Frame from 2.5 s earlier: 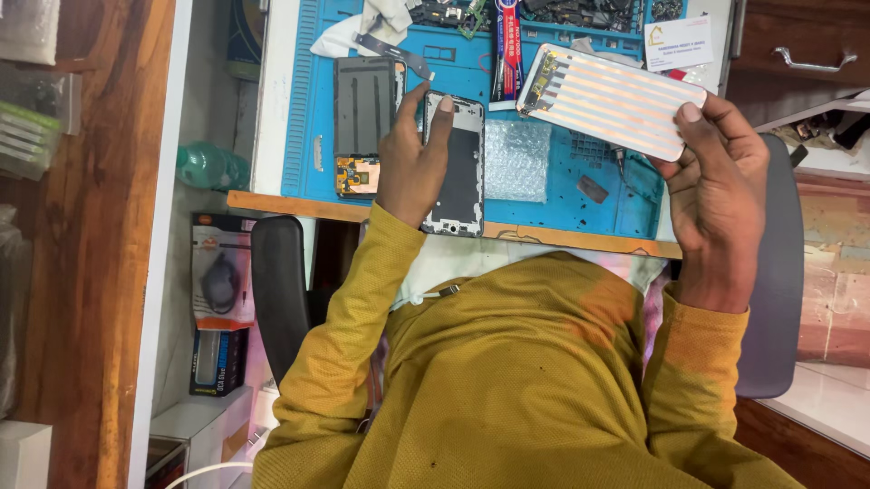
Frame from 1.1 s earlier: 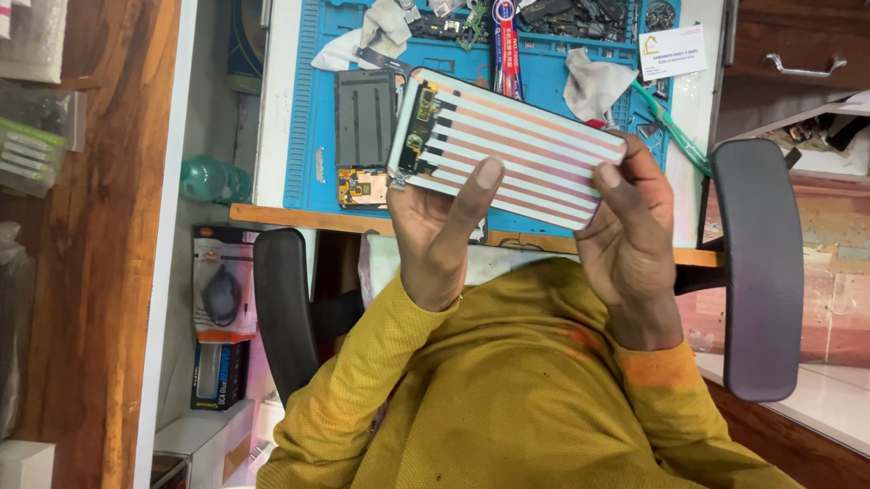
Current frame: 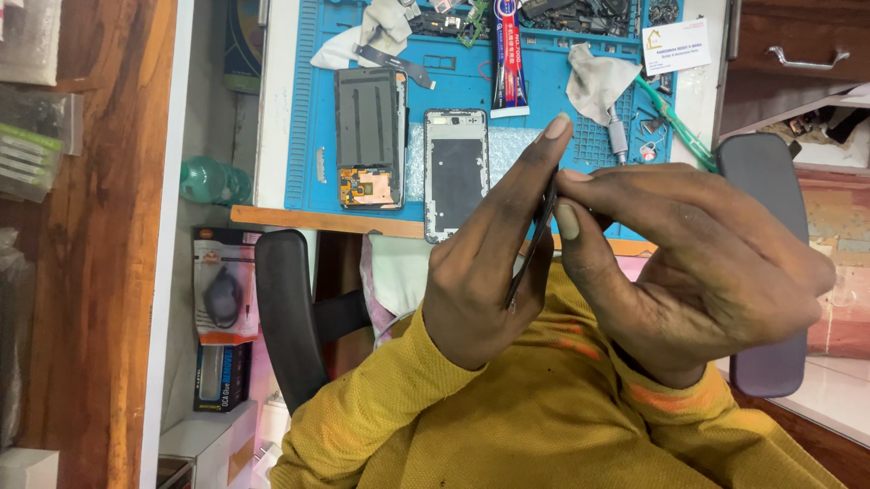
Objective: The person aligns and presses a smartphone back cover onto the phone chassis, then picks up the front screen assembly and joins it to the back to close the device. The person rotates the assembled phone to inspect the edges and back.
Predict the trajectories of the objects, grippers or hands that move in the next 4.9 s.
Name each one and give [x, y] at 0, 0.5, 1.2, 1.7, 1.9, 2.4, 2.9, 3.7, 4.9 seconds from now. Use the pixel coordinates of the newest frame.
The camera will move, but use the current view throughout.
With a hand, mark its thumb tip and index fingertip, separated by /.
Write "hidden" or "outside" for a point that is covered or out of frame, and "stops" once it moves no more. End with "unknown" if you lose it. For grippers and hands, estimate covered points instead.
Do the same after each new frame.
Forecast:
phone display panel with striped copper back: [536, 238] [543, 232] [545, 240] [548, 238] [548, 238] [549, 231] [544, 232] [529, 198] [515, 189]
left hand: [547, 214]/[542, 145] [556, 205]/[555, 144] [544, 223]/[573, 159] [545, 225]/[576, 160] [547, 230]/[579, 161] [549, 228]/[574, 151] [544, 226]/[560, 152] [539, 206]/[537, 157] [520, 200]/[494, 127]
right hand: [567, 182]/[598, 164] [581, 182]/[605, 165] [583, 186]/[613, 165] [582, 185]/[607, 164] [589, 176]/[605, 157] [595, 162]/[609, 154] [580, 179]/[605, 167] [734, 179]/[739, 180] [725, 161]/[716, 137]

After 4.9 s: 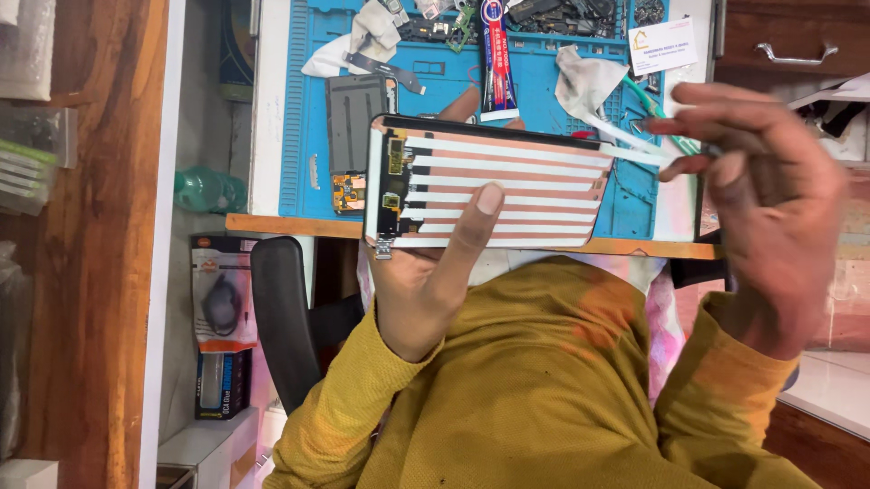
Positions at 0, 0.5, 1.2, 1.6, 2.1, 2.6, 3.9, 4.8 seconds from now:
phone display panel with striped copper back: [489, 186] [476, 181] [508, 218] [526, 229] [527, 251] [516, 261] [498, 242] [492, 244]
white adhesive liner strip: [636, 147] [771, 112] hidden hidden hidden hidden hidden hidden
left hand: [494, 197]/[467, 125] [476, 196]/[447, 128] [523, 225]/[446, 124] [513, 216]/[414, 113] [533, 234]/[517, 202] [507, 236]/[508, 201] [467, 185]/[460, 199] [472, 189]/[455, 169]
right hand: [698, 150]/[690, 126] [824, 133]/[807, 151] [592, 186]/[521, 187] [640, 238]/[504, 236] [622, 294]/[525, 238] [610, 306]/[502, 236] [582, 266]/[480, 232] [569, 276]/[480, 223]

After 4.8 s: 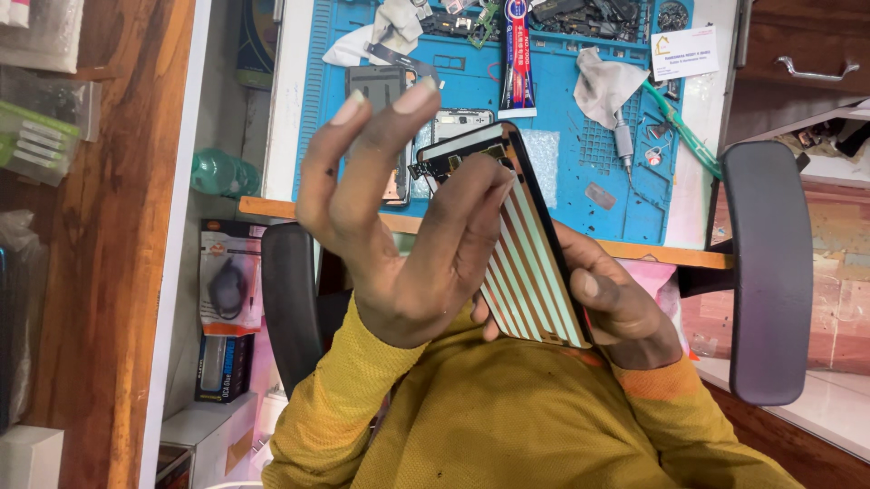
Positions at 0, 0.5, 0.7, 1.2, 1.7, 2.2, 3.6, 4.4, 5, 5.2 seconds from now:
phone display panel with striped copper back: [517, 242] [559, 150] [573, 137] [553, 161] [535, 224] [530, 242] [533, 282] [538, 281] [538, 286] [539, 289]
white adhesive liner strip: hidden [606, 237] [647, 300] [691, 324] hidden hidden hidden hidden hidden hidden
white adhesive liner strip: hidden hidden [593, 150] [572, 171] [559, 239] [557, 263] hidden hidden hidden hidden
left hand: [504, 185]/[489, 164] [632, 295]/[649, 303] [716, 457]/[738, 430] [706, 347]/[732, 323] [541, 210]/[519, 179] [536, 224]/[522, 201] [509, 241]/[518, 286] [596, 283]/[590, 228] [538, 300]/[529, 268] [499, 252]/[526, 279]
right hand: [592, 279]/[500, 222] [634, 177]/[547, 158] [645, 140]/[538, 122] [631, 176]/[520, 166] [618, 279]/[552, 225] [600, 304]/[545, 253] [631, 328]/[526, 295] [638, 327]/[534, 263] [645, 333]/[527, 288] [648, 336]/[525, 291]

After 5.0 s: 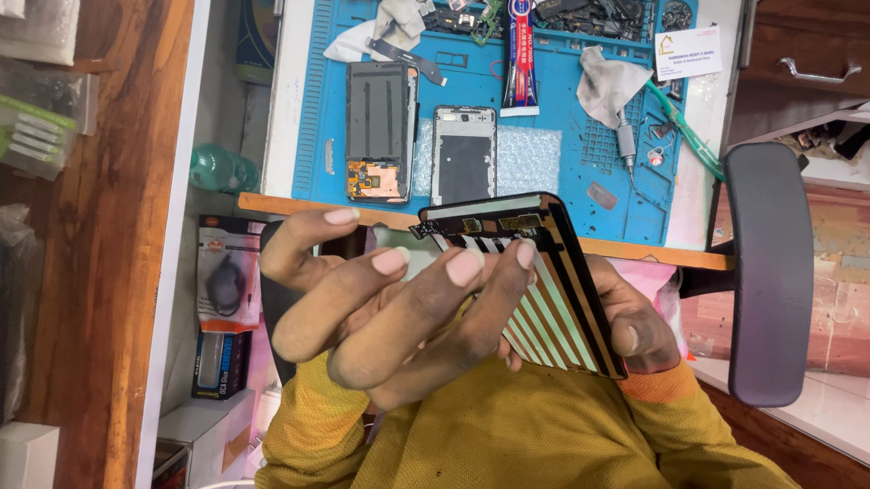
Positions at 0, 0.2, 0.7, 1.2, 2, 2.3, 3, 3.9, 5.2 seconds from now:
phone display panel with striped copper back: [536, 288] [536, 291] [534, 288] [532, 280] [530, 276] [528, 275] [534, 254] [542, 272] [531, 268]
white adhesive liner strip: hidden hidden hidden hidden hidden hidden [555, 279] [575, 301] [560, 295]
left hand: [535, 304]/[526, 272] [497, 255]/[523, 282] [540, 244]/[536, 265] [548, 271]/[541, 253] [546, 243]/[535, 230] [530, 238]/[509, 227] [544, 219]/[527, 204] [542, 259]/[543, 241] [543, 219]/[536, 221]
right hand: [642, 337]/[524, 289] [645, 340]/[522, 292] [638, 334]/[515, 272] [629, 327]/[508, 262] [624, 325]/[505, 266] [622, 328]/[512, 303] [624, 303]/[507, 253] [642, 324]/[520, 243] [622, 325]/[509, 299]

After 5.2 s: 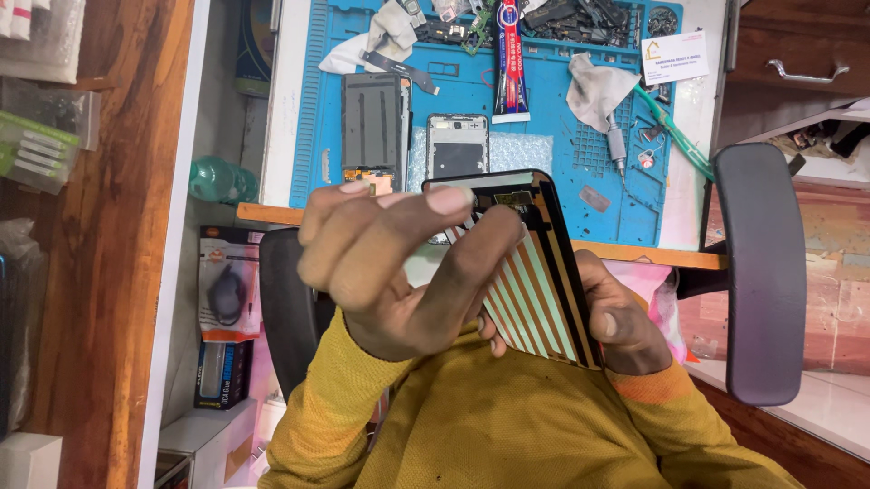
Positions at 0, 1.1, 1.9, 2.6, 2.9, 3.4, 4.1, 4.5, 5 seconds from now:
phone display panel with striped copper back: [523, 269] [595, 141] [582, 194] [594, 229] [589, 238] [588, 246] [570, 250] [583, 201] [607, 152]
white adhesive liner strip: [552, 295] [670, 345] hidden hidden hidden hidden hidden hidden hidden
white adhesive liner strip: hidden [603, 157] [587, 229] [593, 266] [591, 273] [593, 281] [572, 281] [592, 271] outside
left hand: [530, 219]/[522, 221] [722, 440]/[757, 390] [614, 207]/[620, 185] [620, 199]/[622, 172] [592, 188]/[620, 183] [618, 202]/[632, 179] [560, 193]/[618, 165] [556, 185]/[597, 185] [801, 425]/[809, 414]
right hand: [612, 322]/[503, 300] [674, 153]/[564, 136] [660, 233]/[585, 224] [665, 300]/[603, 276] [670, 302]/[615, 254] [664, 310]/[542, 225] [672, 309]/[552, 237] [671, 254]/[567, 217] [680, 175]/[577, 141]

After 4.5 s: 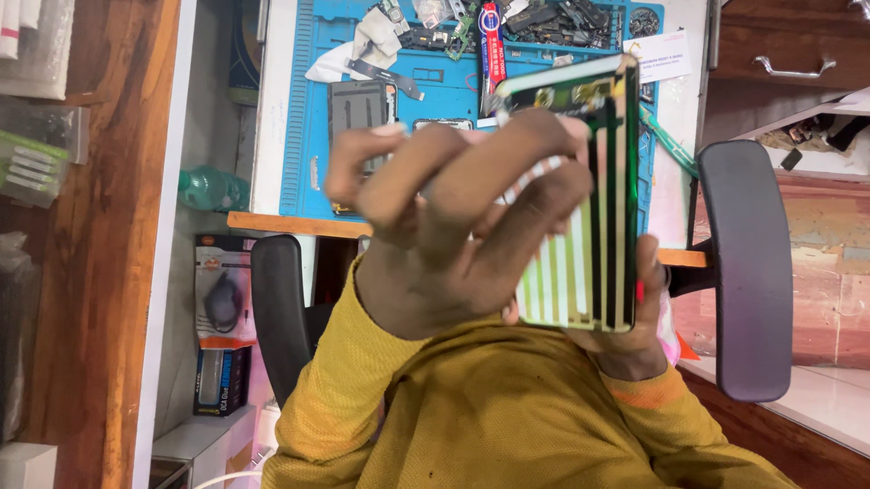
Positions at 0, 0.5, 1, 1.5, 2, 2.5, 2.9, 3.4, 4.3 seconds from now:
phone display panel with striped copper back: [570, 197] [593, 147] [572, 193] [569, 228] [566, 239] [573, 250] [567, 260] stops
white adhesive liner strip: [571, 265] [698, 485] hidden hidden hidden hidden hidden hidden hidden
left hand: [534, 181]/[572, 179] [785, 415]/[793, 404] [613, 252]/[634, 223] [549, 195]/[528, 167] [540, 200]/[524, 170] [549, 201]/[524, 179] [547, 210]/[519, 190] [544, 211]/[512, 187] [546, 237]/[529, 213]
right hand: [658, 248]/[556, 214] [665, 168]/[563, 137] [664, 216]/[551, 220] [660, 298]/[564, 250] [645, 310]/[574, 267] [640, 317]/[586, 268] [619, 322]/[594, 250] [619, 330]/[596, 258] [646, 316]/[529, 237]

